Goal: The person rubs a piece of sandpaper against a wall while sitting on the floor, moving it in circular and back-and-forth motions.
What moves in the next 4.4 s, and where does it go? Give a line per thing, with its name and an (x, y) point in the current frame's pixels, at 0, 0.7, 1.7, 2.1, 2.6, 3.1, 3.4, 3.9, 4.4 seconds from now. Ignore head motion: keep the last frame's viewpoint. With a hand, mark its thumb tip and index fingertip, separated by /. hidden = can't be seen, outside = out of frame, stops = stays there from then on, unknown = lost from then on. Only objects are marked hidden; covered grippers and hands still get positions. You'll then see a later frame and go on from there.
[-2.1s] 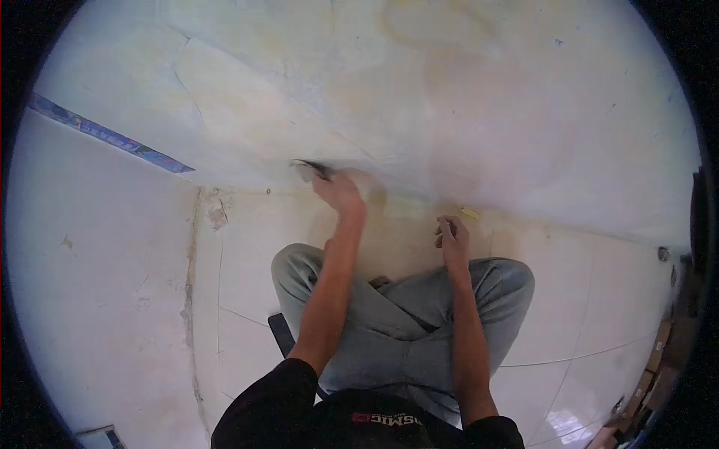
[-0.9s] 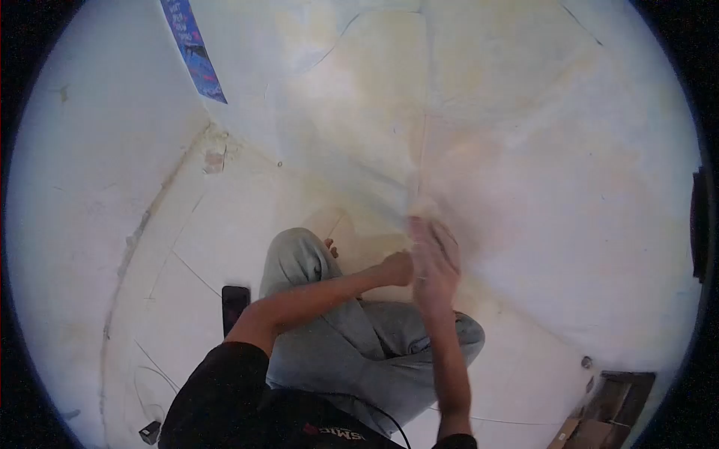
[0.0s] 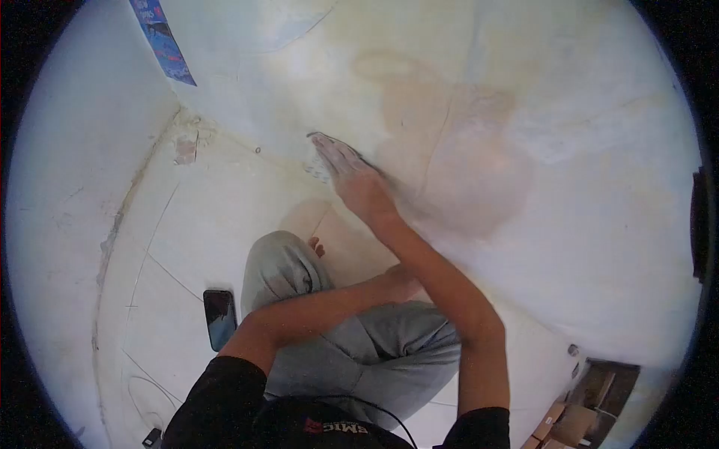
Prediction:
worn reddish sandpaper: (331, 161) (332, 169) (414, 220) (341, 171) (407, 216) (322, 160) (370, 190) (355, 178) (407, 217)
left hand: (428, 283)/(439, 270) (425, 279)/(428, 273) (417, 288)/(419, 278) (427, 284)/(432, 274) (412, 287)/(414, 281) (420, 299)/(426, 286) (425, 285)/(427, 278) (428, 286)/(429, 280) (416, 291)/(413, 286)
right hand: (345, 172)/(323, 142) (342, 179)/(323, 153) (414, 232)/(406, 202) (341, 185)/(333, 156) (413, 232)/(405, 201) (330, 175)/(323, 144) (372, 207)/(364, 176) (352, 192)/(344, 159) (411, 231)/(402, 200)

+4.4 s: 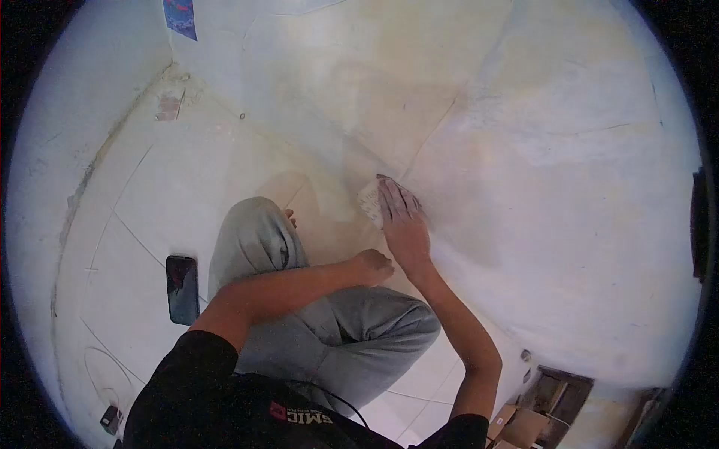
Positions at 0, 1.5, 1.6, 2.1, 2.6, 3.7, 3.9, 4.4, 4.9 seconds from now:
worn reddish sandpaper: (386, 201) (344, 159) (378, 187) (303, 132) (397, 209) (324, 147) (299, 128) (376, 186) (363, 173)
left hand: (382, 277)/(379, 272) (393, 270)/(396, 262) (380, 275)/(384, 268) (389, 276)/(396, 262) (383, 278)/(384, 271) (400, 269)/(402, 262) (388, 270)/(394, 258) (384, 278)/(383, 271) (377, 276)/(378, 269)
right hand: (388, 215)/(384, 184) (344, 177)/(342, 144) (379, 205)/(374, 173) (309, 146)/(307, 117) (399, 226)/(395, 194) (328, 157)/(323, 122) (305, 137)/(297, 104) (379, 203)/(374, 167) (365, 188)/(362, 155)

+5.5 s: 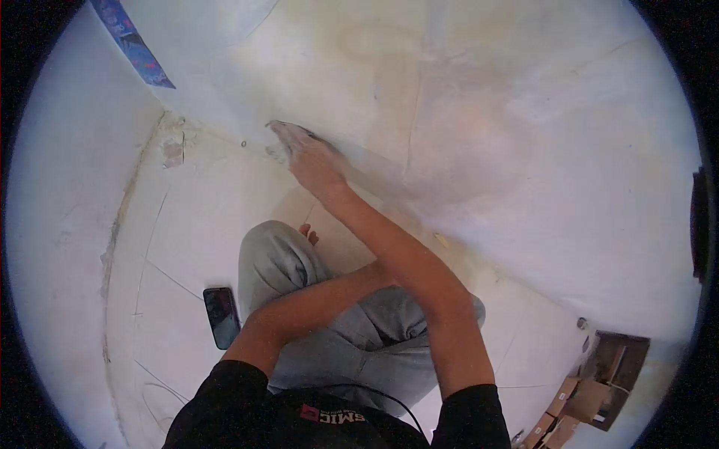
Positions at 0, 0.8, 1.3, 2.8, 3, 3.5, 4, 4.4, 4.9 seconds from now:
worn reddish sandpaper: (290, 144) (315, 152) (407, 197) (349, 165) (399, 194) (288, 143) (396, 192) (302, 149) (401, 194)
left hand: (424, 271)/(430, 256) (423, 272)/(426, 263) (407, 276)/(414, 268) (420, 269)/(425, 260) (412, 274)/(415, 267) (422, 271)/(427, 259) (415, 273)/(417, 268) (420, 269)/(425, 258) (412, 277)/(417, 266)
right hand: (289, 147)/(273, 119) (317, 166)/(313, 132) (415, 214)/(402, 183) (349, 187)/(347, 150) (403, 212)/(393, 177) (299, 157)/(287, 124) (402, 210)/(391, 178) (307, 164)/(301, 134) (406, 209)/(393, 177)

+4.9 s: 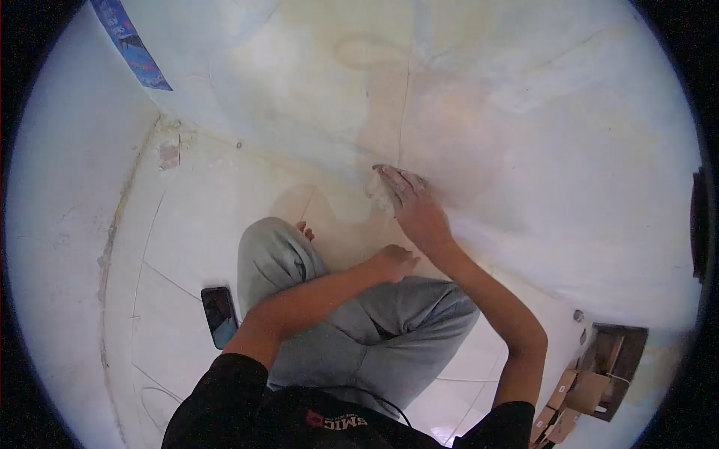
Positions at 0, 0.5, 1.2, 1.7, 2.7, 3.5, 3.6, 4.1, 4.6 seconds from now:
worn reddish sandpaper: (393, 189) (318, 156) (327, 160) (384, 188) (369, 174) (383, 181) (353, 165) (384, 182) (305, 149)
left hand: (407, 271)/(411, 261) (421, 262)/(425, 250) (421, 263)/(424, 254) (408, 264)/(413, 259) (415, 264)/(415, 258) (412, 266)/(416, 259) (412, 264)/(414, 259) (413, 268)/(415, 261) (417, 259)/(421, 247)
right hand: (398, 203)/(385, 172) (323, 170)/(313, 142) (332, 181)/(323, 151) (388, 208)/(380, 176) (371, 193)/(364, 163) (387, 199)/(376, 166) (353, 184)/(341, 154) (391, 199)/(380, 168) (306, 162)/(298, 134)

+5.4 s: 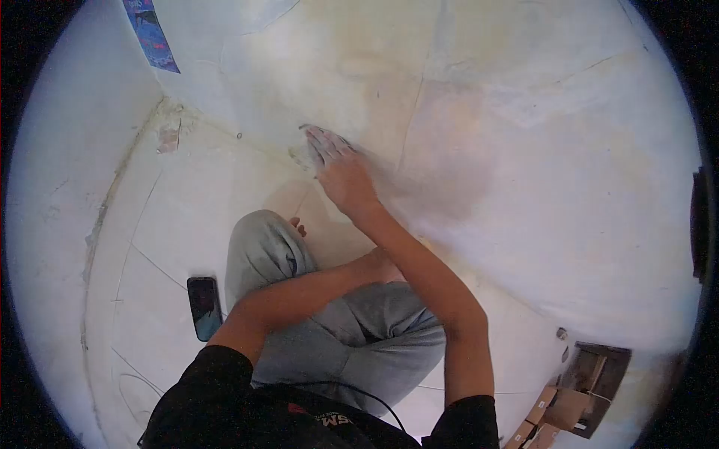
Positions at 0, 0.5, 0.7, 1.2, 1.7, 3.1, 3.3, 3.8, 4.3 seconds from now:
worn reddish sandpaper: (317, 150) (384, 189) (356, 171) (366, 180) (316, 149) (385, 188) (323, 150) (391, 190) (310, 141)
left hand: (412, 269)/(418, 260) (399, 274)/(404, 264) (402, 271)/(406, 263) (404, 270)/(413, 260) (410, 274)/(414, 261) (400, 270)/(403, 264) (410, 271)/(413, 264) (399, 271)/(400, 267) (411, 266)/(413, 255)
right hand: (321, 169)/(315, 137) (391, 205)/(380, 175) (359, 188)/(348, 159) (369, 199)/(363, 169) (319, 171)/(313, 138) (388, 208)/(379, 176) (325, 167)/(317, 133) (397, 209)/(390, 178) (316, 162)/(309, 127)

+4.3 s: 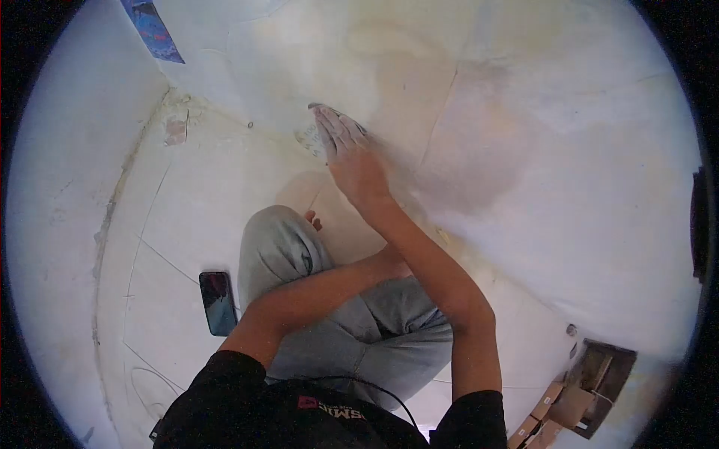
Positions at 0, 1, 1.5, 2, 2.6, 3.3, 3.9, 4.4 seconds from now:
worn reddish sandpaper: (327, 132) (384, 166) (307, 122) (410, 188) (332, 141) (316, 135) (401, 183) (339, 180)
right hand: (333, 154)/(326, 118) (383, 185)/(378, 150) (307, 141)/(304, 103) (415, 208)/(406, 176) (337, 159)/(329, 126) (323, 152)/(314, 122) (406, 205)/(399, 171) (339, 194)/(339, 166)

